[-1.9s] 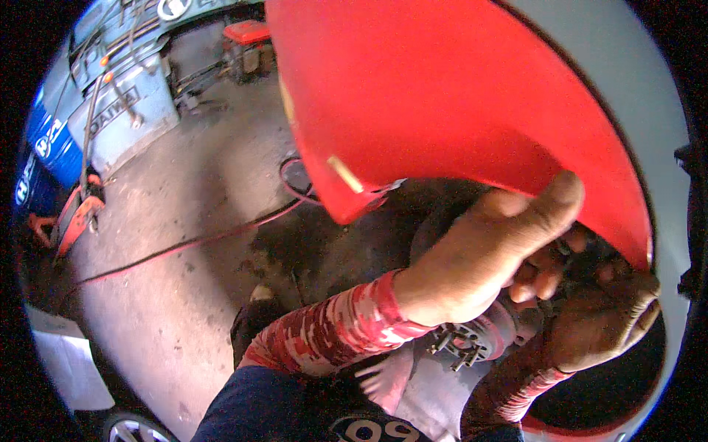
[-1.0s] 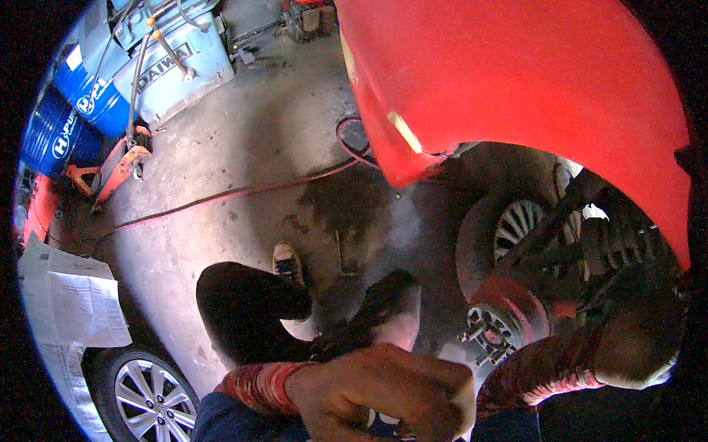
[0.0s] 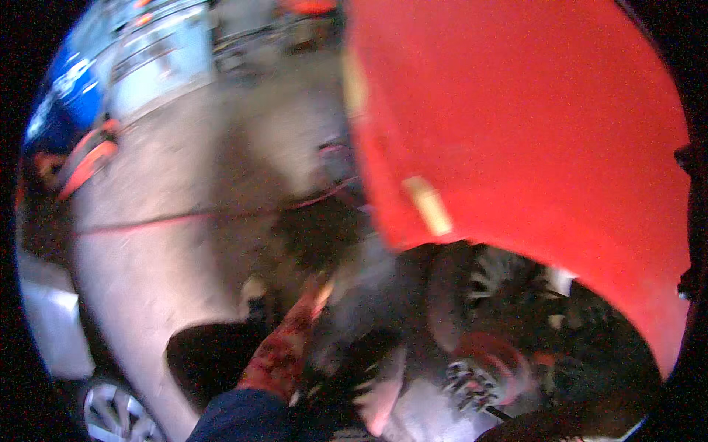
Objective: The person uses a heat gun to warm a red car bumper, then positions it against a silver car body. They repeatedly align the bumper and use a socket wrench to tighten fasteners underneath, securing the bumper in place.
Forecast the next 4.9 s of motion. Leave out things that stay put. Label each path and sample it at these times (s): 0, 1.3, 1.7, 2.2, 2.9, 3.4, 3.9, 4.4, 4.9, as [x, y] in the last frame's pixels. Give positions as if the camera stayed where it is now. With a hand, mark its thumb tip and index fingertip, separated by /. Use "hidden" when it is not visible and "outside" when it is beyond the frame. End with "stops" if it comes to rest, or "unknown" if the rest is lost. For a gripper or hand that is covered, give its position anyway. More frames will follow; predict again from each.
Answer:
red car bumper: [514, 133] [597, 150] [602, 153] [609, 162] [621, 167] [598, 146] [613, 146] [621, 149] [619, 152]
L-shaped metal socket wrench: hidden [565, 232] [574, 246] [562, 250] [559, 245] [573, 259] [578, 260] [552, 266] [537, 243]
left hand: [314, 266]/[320, 267] [589, 221]/[589, 235] [593, 235]/[596, 249] [584, 257]/[582, 259] [588, 244]/[584, 242] [595, 251]/[588, 255] [596, 264]/[595, 241] [575, 243]/[580, 268] [579, 262]/[584, 261]

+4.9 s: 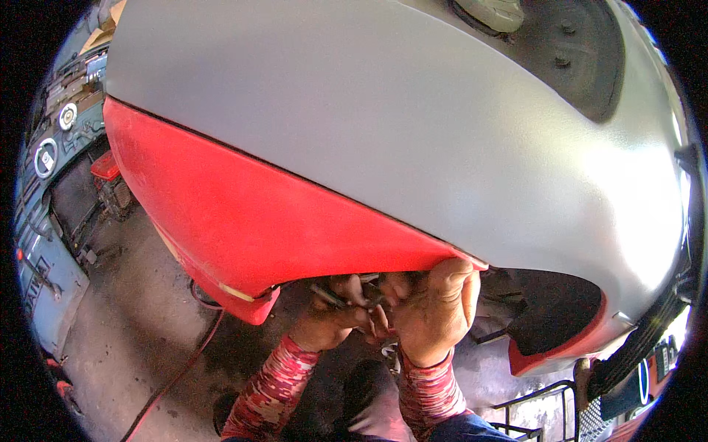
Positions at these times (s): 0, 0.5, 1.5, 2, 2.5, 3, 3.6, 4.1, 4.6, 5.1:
red car bumper: [249, 210] [232, 217] [229, 224] [223, 222] [236, 217] [242, 236] [293, 275] [223, 245] [205, 232] [205, 231]
L-shaped metal socket wrench: [337, 296] [379, 305] [397, 316] [406, 322] [424, 319] [418, 314] [372, 339] [376, 331] [354, 347] [369, 350]
left hand: [364, 310]/[378, 295] [379, 319]/[379, 291] [380, 331]/[397, 341] [366, 337]/[386, 371] [420, 328]/[406, 328] [406, 318]/[400, 296] [349, 338]/[387, 323] [378, 337]/[387, 328] [367, 358]/[373, 328] [366, 318]/[394, 335]
right hand: [462, 266]/[432, 241] [471, 276]/[438, 257] [471, 294]/[455, 310] [486, 297]/[501, 262] [473, 293]/[514, 245] [455, 300]/[472, 268] [444, 288]/[436, 287] [451, 289]/[460, 278] [466, 283]/[476, 262] [475, 276]/[482, 255]

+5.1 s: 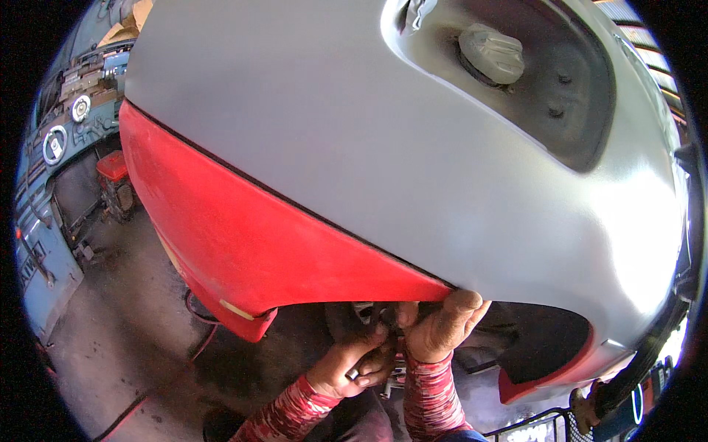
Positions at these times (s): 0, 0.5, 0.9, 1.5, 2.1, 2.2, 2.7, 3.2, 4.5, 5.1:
red car bumper: [243, 232] [245, 225] [263, 223] [263, 229] [267, 248] [271, 245] [279, 253] [291, 254] [245, 251] [268, 244]
L-shaped metal socket wrench: [371, 351] [377, 345] [398, 317] [410, 325] [373, 312] [376, 315] [390, 330] [381, 326] [366, 328] [369, 325]
left hand: [370, 323]/[394, 340] [378, 317]/[388, 332] [397, 324]/[407, 334] [409, 343]/[402, 309] [372, 335]/[371, 319] [376, 329]/[374, 315] [386, 354]/[383, 367] [379, 348]/[376, 351] [381, 352]/[385, 325] [382, 352]/[387, 336]
right hand: [463, 280]/[470, 266] [431, 295]/[463, 272] [466, 285]/[474, 262] [459, 286]/[473, 275] [451, 291]/[447, 283] [444, 288]/[441, 288] [430, 292]/[437, 288] [421, 312]/[421, 289] [432, 278]/[408, 270] [382, 297]/[431, 255]

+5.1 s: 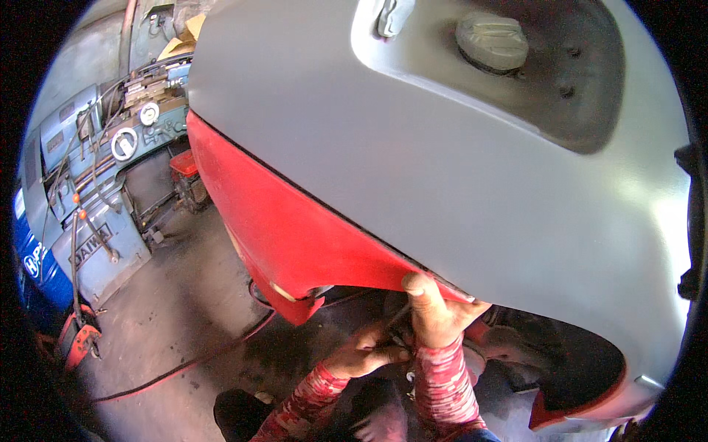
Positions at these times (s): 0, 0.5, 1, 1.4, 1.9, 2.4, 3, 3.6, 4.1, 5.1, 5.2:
red car bumper: [293, 227] [284, 222] [278, 226] [281, 228] [287, 225] [285, 225] [287, 229] [309, 237] stops
L-shaped metal socket wrench: [398, 318] [406, 315] [413, 317] [419, 312] [425, 307] [409, 331] [407, 323] [332, 365] [306, 316] [345, 299] [345, 296]
left hand: [406, 347]/[414, 332] [391, 324]/[397, 305] [395, 331]/[400, 317] [405, 340]/[398, 330] [421, 320]/[416, 309] [416, 300]/[424, 313] [401, 305]/[410, 325] [344, 389]/[344, 393] [355, 317]/[360, 310] [267, 291]/[289, 277] [268, 279]/[292, 269]
right hand: [392, 285]/[446, 250] [415, 282]/[455, 241] [445, 279]/[467, 244] [435, 273]/[458, 241] [439, 275]/[456, 240] [437, 272]/[457, 244] [428, 262]/[450, 242] [432, 308]/[437, 294] [433, 316]/[429, 291] [438, 289]/[441, 272] [440, 288]/[445, 271]

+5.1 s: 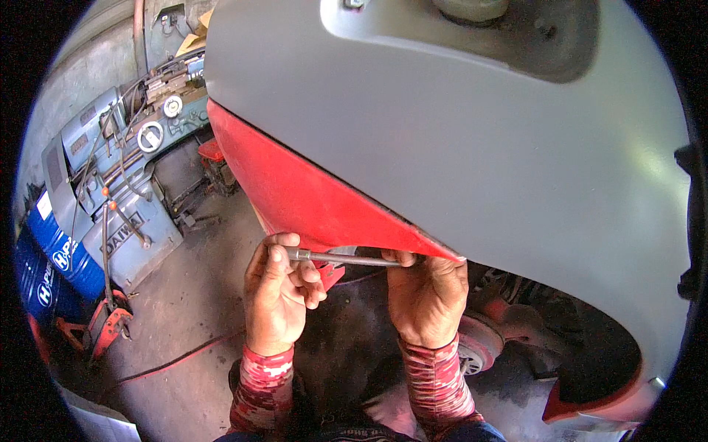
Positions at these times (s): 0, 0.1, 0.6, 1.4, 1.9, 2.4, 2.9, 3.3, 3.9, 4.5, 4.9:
L-shaped metal socket wrench: [343, 259] [343, 255] [346, 255] [447, 322] [455, 307] [351, 319] [335, 362] [356, 352] [411, 271] [407, 299] [395, 299]
left hand: [272, 251]/[294, 239] [273, 240]/[298, 232] [283, 247]/[311, 246] [464, 366]/[467, 377] [479, 331]/[487, 330] [343, 361]/[355, 349] [348, 380]/[348, 374] [365, 362]/[361, 357] [413, 276]/[415, 260] [404, 293]/[413, 293] [380, 322]/[398, 337]
right hand: [436, 251]/[440, 234] [438, 250]/[444, 233] [444, 250]/[453, 225] [485, 245]/[445, 225] [472, 228]/[431, 223] [483, 223]/[452, 201] [490, 253]/[463, 219] [434, 248]/[475, 217] [437, 259]/[435, 244] [453, 251]/[442, 235] [446, 247]/[434, 226]

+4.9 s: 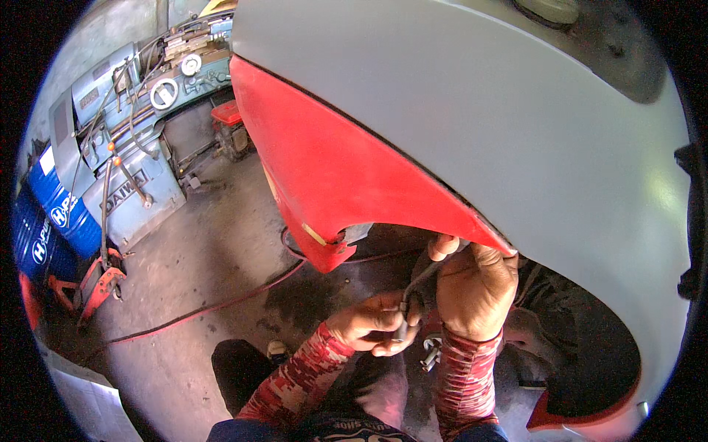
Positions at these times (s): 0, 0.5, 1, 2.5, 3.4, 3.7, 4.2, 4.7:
L-shaped metal socket wrench: [415, 287] [419, 283] [427, 279] hidden [391, 283] [412, 271] [408, 293] [437, 256]
left hand: [398, 310]/[413, 327] [414, 323]/[427, 315] [438, 283]/[433, 250] [390, 276]/[387, 266] [426, 261]/[429, 282] [421, 266]/[427, 275] [426, 271]/[425, 287] [418, 249]/[420, 281]
right hand: [488, 240]/[479, 217] [497, 233]/[481, 217] [470, 247]/[478, 218] [447, 242]/[449, 212] [498, 241]/[491, 220] [502, 243]/[487, 222] [496, 246]/[478, 217] [478, 238]/[503, 222]

